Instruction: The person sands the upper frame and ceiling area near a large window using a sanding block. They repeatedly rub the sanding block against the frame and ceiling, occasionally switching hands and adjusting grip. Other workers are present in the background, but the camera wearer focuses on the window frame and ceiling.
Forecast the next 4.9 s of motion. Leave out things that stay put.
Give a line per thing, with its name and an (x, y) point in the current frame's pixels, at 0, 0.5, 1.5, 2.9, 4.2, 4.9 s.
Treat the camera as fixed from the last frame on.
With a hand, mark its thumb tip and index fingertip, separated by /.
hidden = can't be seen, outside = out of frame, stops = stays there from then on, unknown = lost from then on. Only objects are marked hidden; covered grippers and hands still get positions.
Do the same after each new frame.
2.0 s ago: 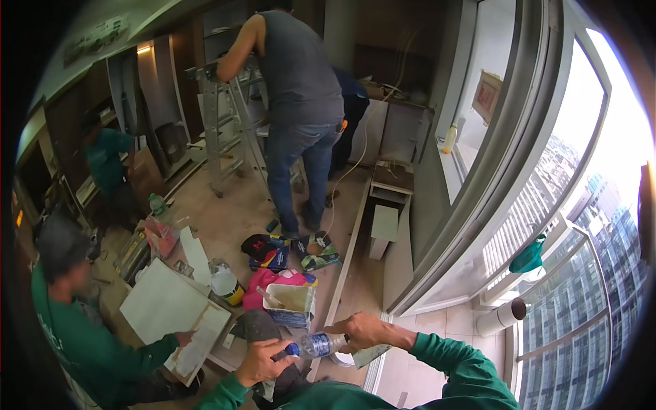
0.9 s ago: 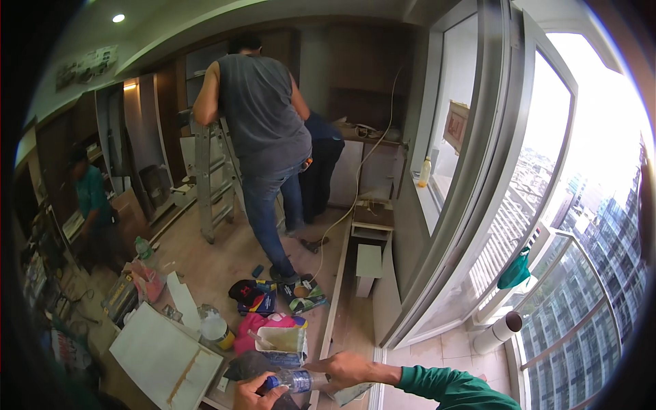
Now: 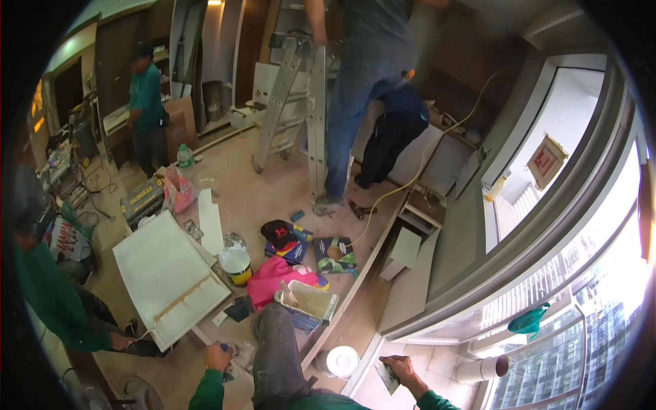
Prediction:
clear plastic bottle with blue cap: (236, 354) (242, 353) (232, 366) hidden hidden hidden
greenish metal putty scraper: (387, 376) (402, 398) (390, 387) hidden hidden hidden
grey metal putty scraper with white smears: hidden hidden hidden (222, 334) (256, 332) (255, 330)
left hand: (230, 349)/(221, 348) (235, 349)/(228, 344) (229, 354)/(221, 352) (216, 309)/(222, 324) (264, 327)/(259, 321) (255, 316)/(260, 317)
right hand: (382, 358)/(383, 363) (398, 380)/(399, 386) (388, 370)/(387, 375) (373, 392)/(367, 395) (362, 380)/(357, 384) (361, 383)/(357, 388)

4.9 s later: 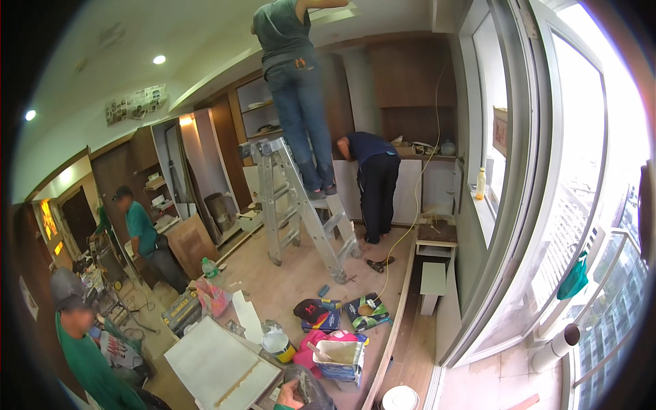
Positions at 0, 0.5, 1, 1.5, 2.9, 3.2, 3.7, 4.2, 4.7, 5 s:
greenish metal putty scraper: hidden hidden hidden hidden hidden hidden (422, 400) (392, 371) (361, 358) (353, 360)
grey metal putty scraper with white smears: (300, 389) (307, 392) (305, 389) (309, 385) (305, 381) (303, 379) (300, 378) (312, 359) (329, 347) (330, 363)
left hand: (297, 378)/(302, 378) (300, 382)/(305, 382) (296, 376)/(303, 377) (303, 377)/(309, 377) (297, 372)/(302, 371) (296, 374)/(300, 375) (291, 368)/(296, 366) (300, 356)/(306, 350) (335, 355)/(334, 350) (338, 370)/(339, 362)
right hand: outside outside outside (424, 406)/outside (419, 405)/(415, 409) (425, 402)/(419, 406) (428, 387)/(423, 392) (400, 366)/(398, 357) (368, 353)/(371, 349) (355, 354)/(359, 348)

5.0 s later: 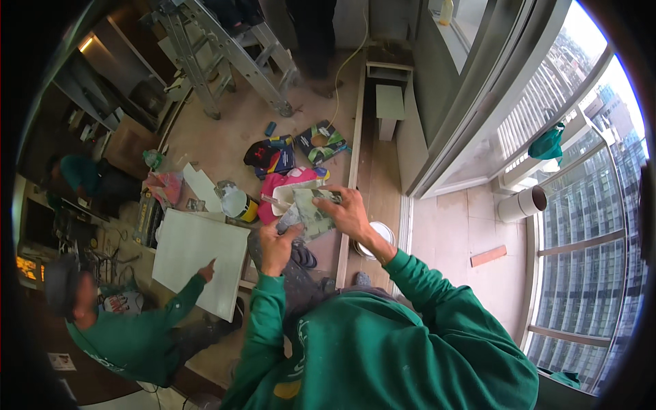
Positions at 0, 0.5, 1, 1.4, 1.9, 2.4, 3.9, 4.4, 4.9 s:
greenish metal putty scraper: (315, 210) (360, 219) (377, 243) (331, 219) (327, 219) (315, 210) (306, 202) (316, 174) (351, 166)
grey metal putty scraper with white smears: (290, 219) (262, 198) (286, 195) (284, 192) (262, 202) (238, 199) (264, 195) (302, 194) (299, 176)
left hand: (301, 225)/(300, 215) (256, 196)/(254, 198) (288, 195)/(284, 194) (281, 195)/(279, 190) (259, 203)/(256, 203) (232, 207)/(227, 203) (259, 190)/(254, 190) (291, 179)/(298, 172) (279, 176)/(286, 165)
right hand: (316, 201)/(319, 193) (365, 210)/(364, 208) (382, 236)/(382, 235) (334, 213)/(333, 211) (329, 212)/(332, 209) (323, 201)/(322, 201) (316, 190)/(314, 190) (325, 194)/(309, 178) (356, 175)/(342, 158)

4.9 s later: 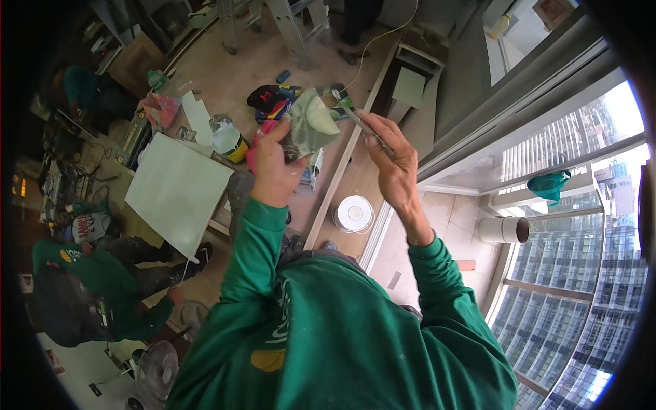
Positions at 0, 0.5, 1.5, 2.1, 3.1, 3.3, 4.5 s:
greenish metal putty scraper: (367, 128) (367, 142) hidden hidden hidden hidden hidden
grey metal putty scraper with white smears: (308, 123) (295, 134) outside outside hidden hidden hidden
left hand: (287, 116)/(297, 108) (277, 125)/(287, 121) (229, 3)/outside outside unknown
right hand: (369, 140)/(361, 118) (376, 140)/(370, 135) unknown

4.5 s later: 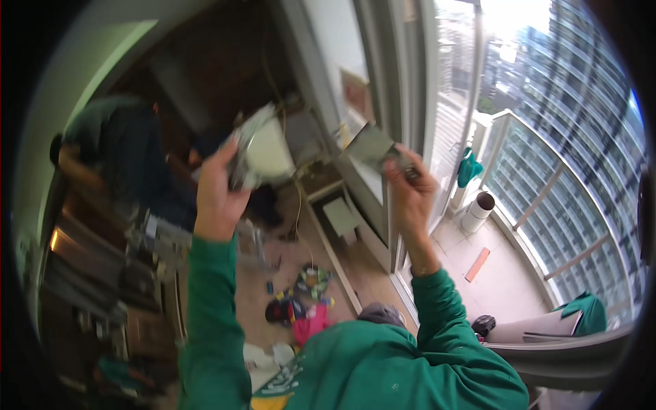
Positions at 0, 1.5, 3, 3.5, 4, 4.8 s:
greenish metal putty scraper: (375, 150) outside outside outside outside outside
grey metal putty scraper with white smears: (260, 150) (200, 276) (220, 287) (220, 284) (218, 281) (227, 273)
left hand: (233, 138)/(244, 129) (217, 302)/(193, 283) (235, 311)/(222, 292) (206, 282)/(210, 278) (209, 288)/(209, 281) (238, 295)/(223, 275)
right hand: (385, 168)/(389, 148) outside outside outside outside outside

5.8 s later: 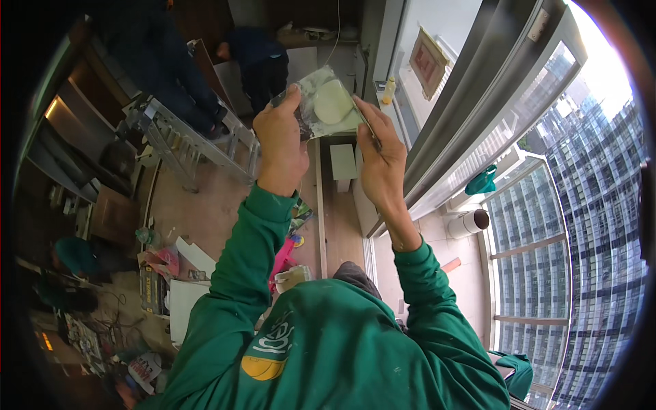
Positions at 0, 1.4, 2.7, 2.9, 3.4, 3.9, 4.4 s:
greenish metal putty scraper: (366, 123) (590, 47) hidden hidden (548, 6) hidden (500, 73)
grey metal putty scraper with white smears: (320, 104) (233, 154) (198, 192) (199, 194) (200, 194) (207, 188) (234, 142)
left hand: (292, 86)/(301, 87) (211, 142)/(220, 138) (192, 206)/(191, 192) (194, 210)/(190, 195) (177, 191)/(189, 186) (182, 180)/(197, 177) (206, 129)/(224, 115)
right hand: (361, 126)/(358, 100) (582, 61)/(590, 50) unknown

